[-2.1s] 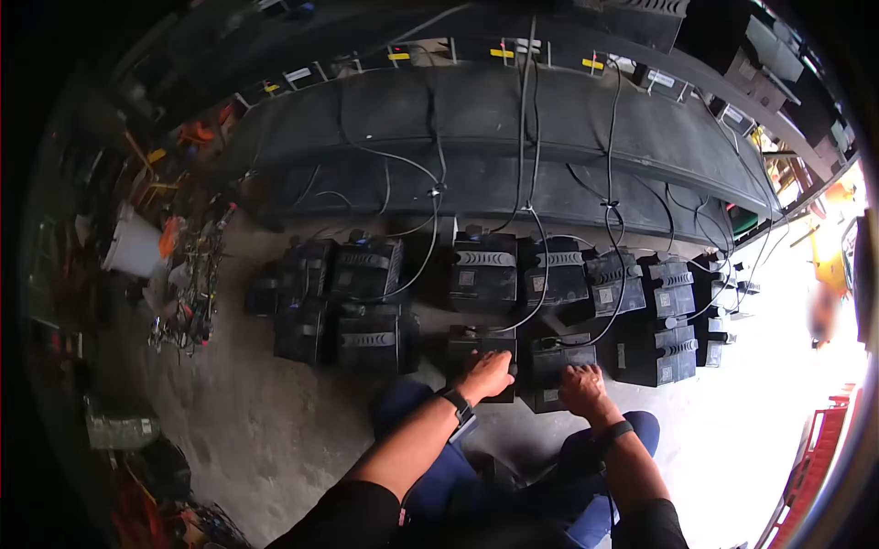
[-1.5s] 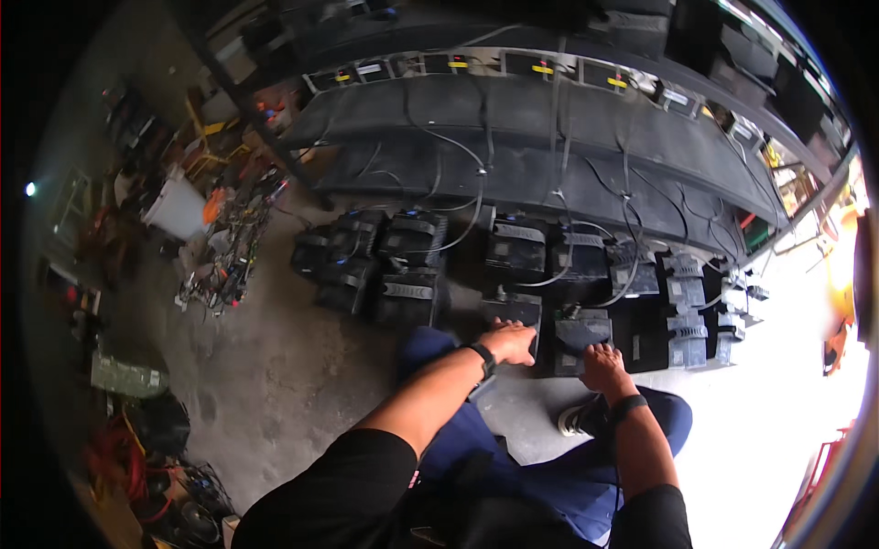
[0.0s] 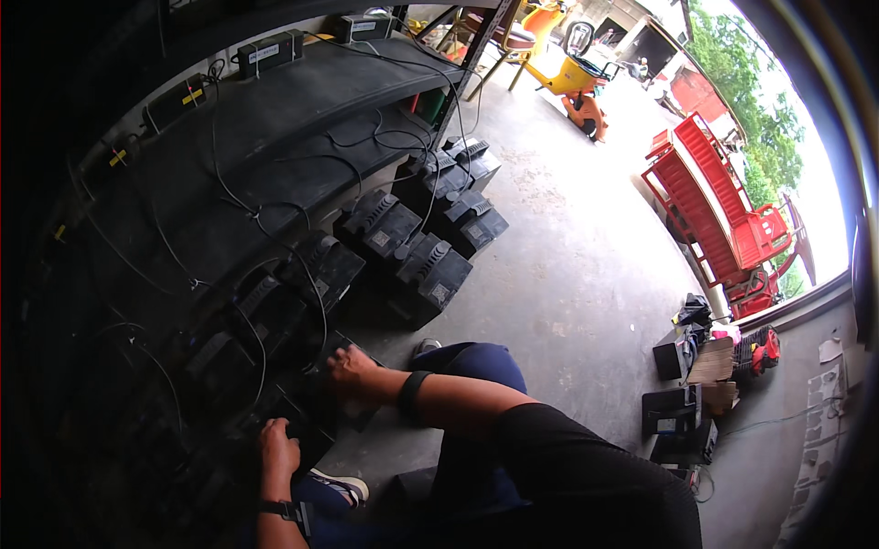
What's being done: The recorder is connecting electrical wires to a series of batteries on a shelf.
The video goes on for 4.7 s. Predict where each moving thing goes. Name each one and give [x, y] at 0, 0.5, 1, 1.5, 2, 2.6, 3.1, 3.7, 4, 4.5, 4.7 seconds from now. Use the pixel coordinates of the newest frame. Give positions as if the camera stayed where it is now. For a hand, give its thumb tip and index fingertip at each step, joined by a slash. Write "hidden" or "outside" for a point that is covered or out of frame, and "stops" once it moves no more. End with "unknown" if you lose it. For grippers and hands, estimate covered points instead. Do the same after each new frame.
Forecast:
black battery pack with grey handle: [291, 428] [286, 433] [283, 436] [281, 435] [277, 434] [272, 441] stops
left hand: [291, 445]/[285, 428] [289, 446]/[281, 430] [280, 447]/[271, 432] [288, 441]/[282, 428] [303, 427]/[294, 416] [314, 425]/[302, 408] [304, 418]/[292, 406] [295, 425]/[293, 416] [302, 427]/[303, 423] [307, 423]/[310, 416] [306, 424]/[308, 417]
right hand: [339, 387]/[338, 378] [341, 376]/[342, 368] [338, 379]/[340, 369] [338, 386]/[332, 375] [346, 393]/[342, 386] [363, 376]/[361, 373] [359, 393]/[348, 384] [365, 377]/[349, 364] [364, 378]/[349, 364] [363, 376]/[345, 368] [372, 368]/[357, 359]

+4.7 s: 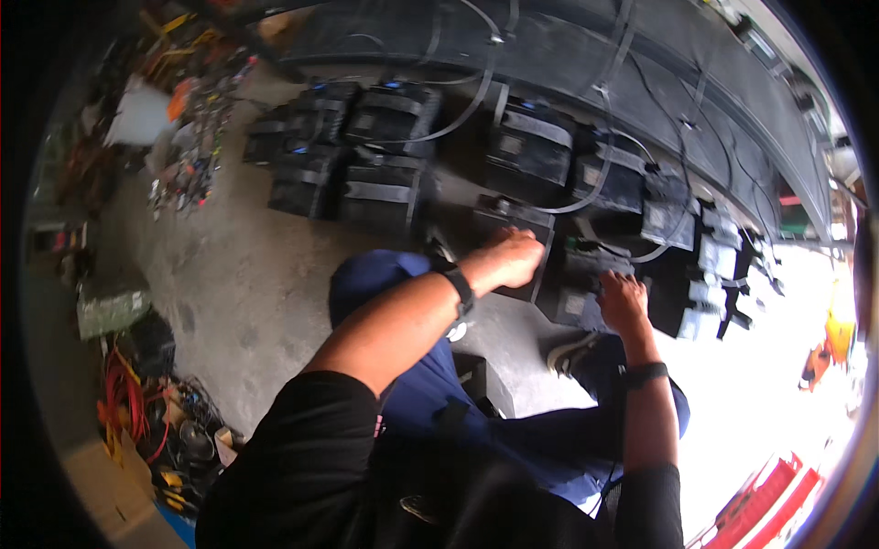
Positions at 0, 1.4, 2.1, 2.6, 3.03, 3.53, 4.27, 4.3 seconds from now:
black battery pack with grey handle and green cap: [591, 288] [597, 296] [601, 284] [586, 278] [580, 275] [575, 270] [584, 284] [582, 285]
black battery pack with grey handle: [511, 247] [528, 251] [561, 251] [561, 251] hidden hidden hidden hidden
left hand: [519, 262]/[525, 259] [516, 257]/[521, 240] [579, 285]/[594, 267] [559, 272]/[572, 249] [541, 262]/[538, 245] [534, 263]/[544, 242] [544, 276]/[553, 251] [541, 278]/[549, 251]
right hand: [599, 298]/[602, 280] [615, 282]/[621, 261] [596, 255]/[594, 252] [586, 247]/[581, 248] [594, 249]/[590, 242] [595, 245]/[593, 210] [615, 259]/[605, 239] [613, 262]/[605, 241]

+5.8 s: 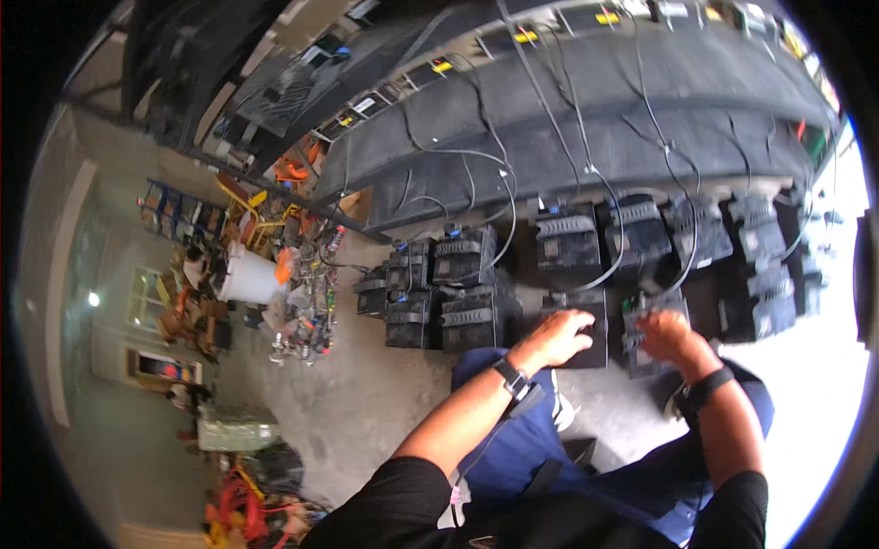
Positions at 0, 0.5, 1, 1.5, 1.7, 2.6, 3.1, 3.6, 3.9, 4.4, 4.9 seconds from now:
black battery pack with grey handle: [574, 328] [568, 345] [567, 330] [563, 318] [561, 323] [577, 314] stops
left hand: [590, 345]/[592, 325] [598, 371]/[600, 348] [618, 349]/[617, 331] [614, 342]/[614, 323] [602, 334]/[603, 317] [611, 347]/[619, 323] [617, 348]/[630, 324] stops
right hand: [645, 345]/[646, 331] [650, 350]/[648, 322] [657, 326]/[656, 318] [661, 324]/[664, 323] [650, 328]/[653, 324] [632, 347]/[634, 329] [643, 339]/[646, 328] [642, 340]/[643, 329] [631, 347]/[630, 333] [627, 341]/[629, 331] [641, 337]/[641, 326]

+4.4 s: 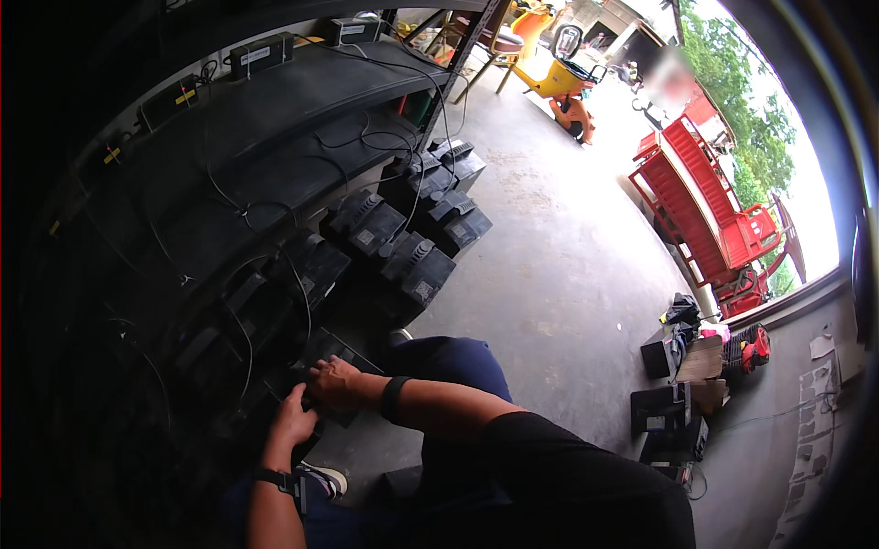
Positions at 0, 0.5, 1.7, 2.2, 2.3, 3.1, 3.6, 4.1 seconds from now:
right hand: [319, 401]/[315, 392] [327, 389]/[320, 380] [333, 378]/[326, 368] [329, 392]/[327, 383] [329, 396]/[326, 387] [341, 377]/[335, 371] [338, 378]/[333, 374] [311, 390]/[305, 373]

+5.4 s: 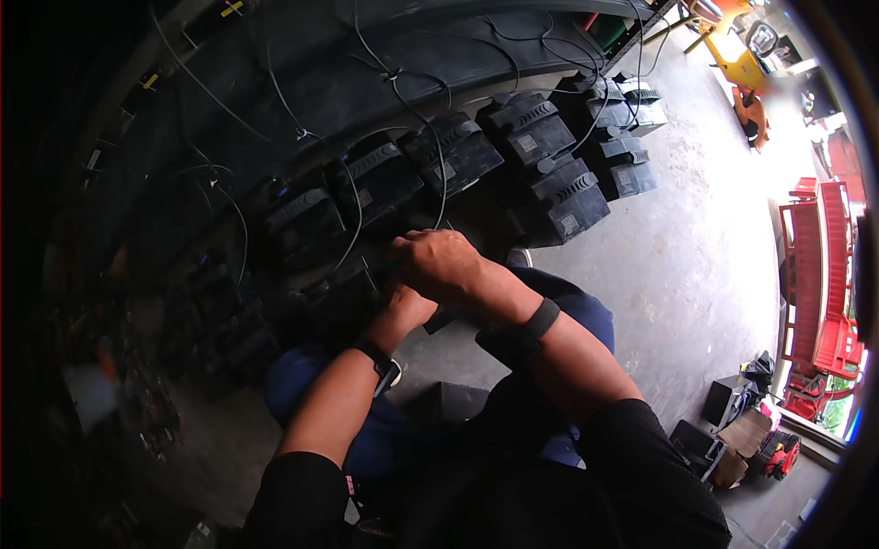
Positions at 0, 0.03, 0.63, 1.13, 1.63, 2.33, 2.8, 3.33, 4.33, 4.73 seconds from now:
black battery pack with grey handle and green cap: [433, 281] [431, 282] [434, 288] [447, 288] [449, 286] [450, 288] [447, 287] [446, 285] [438, 288] [438, 288]
left hand: [439, 277]/[434, 256] [441, 276]/[437, 255] [413, 309]/[411, 288] [422, 300]/[416, 276] [428, 293]/[419, 270] [420, 299]/[423, 281] [410, 298]/[420, 276] [415, 290]/[412, 279] [364, 304]/[356, 284] [358, 311]/[347, 301]
right hand: [401, 271]/[401, 258] [402, 271]/[402, 258] [404, 250]/[408, 235] [414, 231]/[423, 217] [427, 228]/[431, 213] [427, 225]/[431, 209] [427, 226]/[428, 210] [427, 226]/[433, 212] [421, 225]/[423, 209] [420, 230]/[422, 215]

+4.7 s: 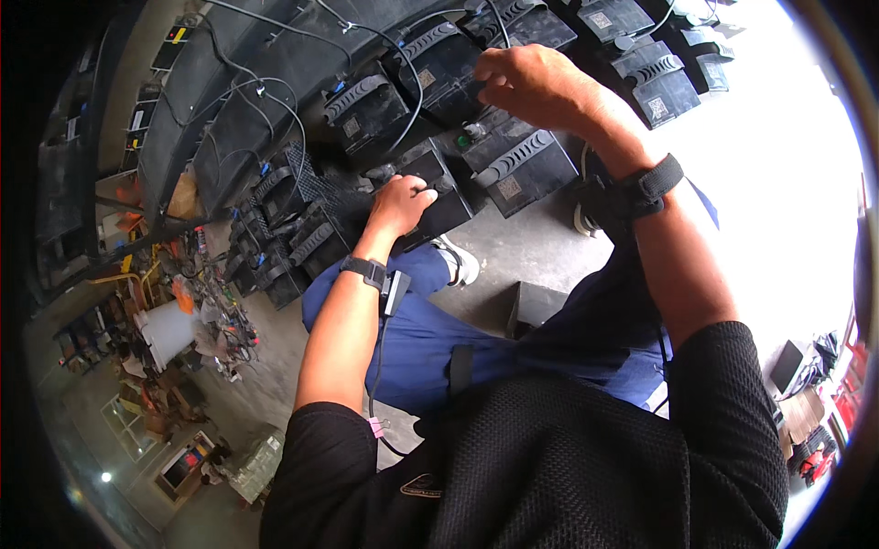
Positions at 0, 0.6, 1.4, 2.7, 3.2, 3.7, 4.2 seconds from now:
left hand: [430, 196]/[419, 187] [445, 186]/[425, 187] [437, 186]/[416, 194] [434, 199]/[425, 184] [432, 199]/[423, 177] [447, 197]/[444, 184] [460, 184]/[456, 174]
right hand: [487, 93]/[489, 79] [489, 95]/[492, 81] [489, 96]/[495, 83] [481, 114]/[485, 95] [492, 114]/[493, 97] [506, 102]/[496, 86] [505, 106]/[495, 89]

